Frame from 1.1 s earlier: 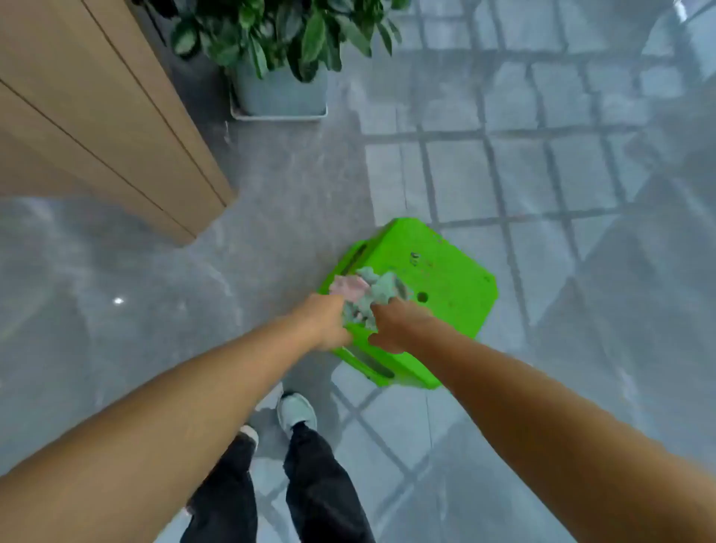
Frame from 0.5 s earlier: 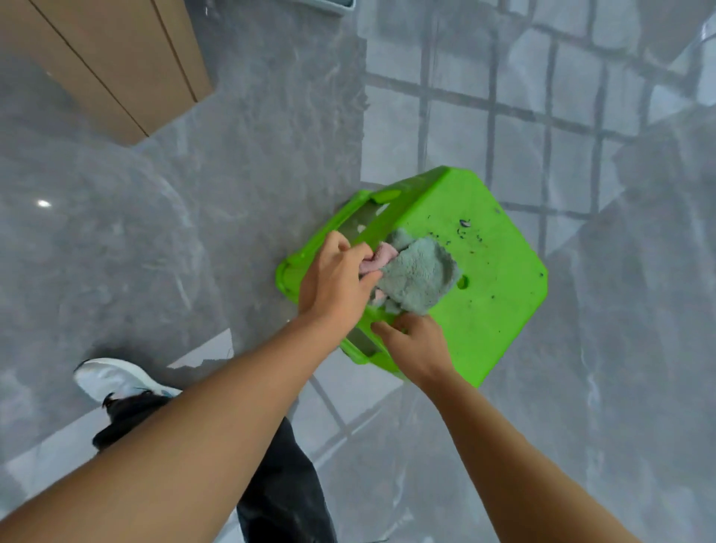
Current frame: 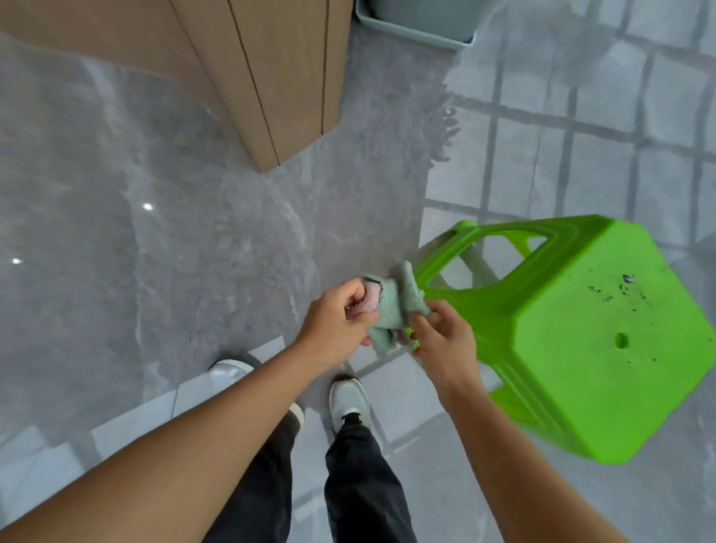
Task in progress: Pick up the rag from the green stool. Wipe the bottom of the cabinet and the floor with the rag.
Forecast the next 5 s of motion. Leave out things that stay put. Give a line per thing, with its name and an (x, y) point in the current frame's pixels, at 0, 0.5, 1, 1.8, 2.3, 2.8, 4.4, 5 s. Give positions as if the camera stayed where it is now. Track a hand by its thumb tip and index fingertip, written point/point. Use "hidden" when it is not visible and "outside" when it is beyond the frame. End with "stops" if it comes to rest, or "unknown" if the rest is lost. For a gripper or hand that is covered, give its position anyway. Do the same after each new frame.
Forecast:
green and pink rag: (387, 306) (270, 253) (271, 212) (300, 174) (271, 178) (318, 149) (278, 181) (244, 176)
left hand: (370, 313)/(356, 311) (256, 266)/(237, 251) (263, 237)/(267, 209) (259, 212)/(219, 181) (261, 209)/(216, 183) (260, 210)/(217, 181) (250, 220)/(222, 185) (205, 210)/(186, 189)
right hand: (412, 315)/(410, 314) (309, 261)/(302, 255) (293, 203)/(276, 197) (327, 181)/(350, 168) (251, 188)/(290, 164) (299, 155)/(331, 142) (289, 196)/(286, 181) (207, 196)/(237, 174)

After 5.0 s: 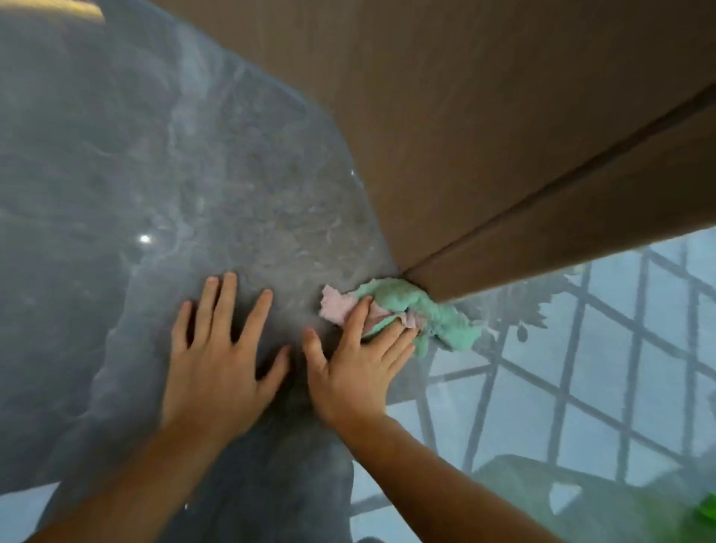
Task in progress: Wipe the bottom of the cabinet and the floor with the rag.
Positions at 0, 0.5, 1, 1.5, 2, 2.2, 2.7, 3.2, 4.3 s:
green and pink rag: (397, 312) (311, 140) (265, 87) (277, 148) (340, 278) (370, 320) (409, 347) (523, 320) (386, 341)
right hand: (304, 326)/(368, 295) (210, 147)/(279, 125) (229, 132)/(232, 101) (244, 161)/(264, 127) (303, 288)/(333, 252) (346, 310)/(382, 291) (380, 392)/(411, 328) (474, 344)/(515, 306) (403, 437)/(388, 358)

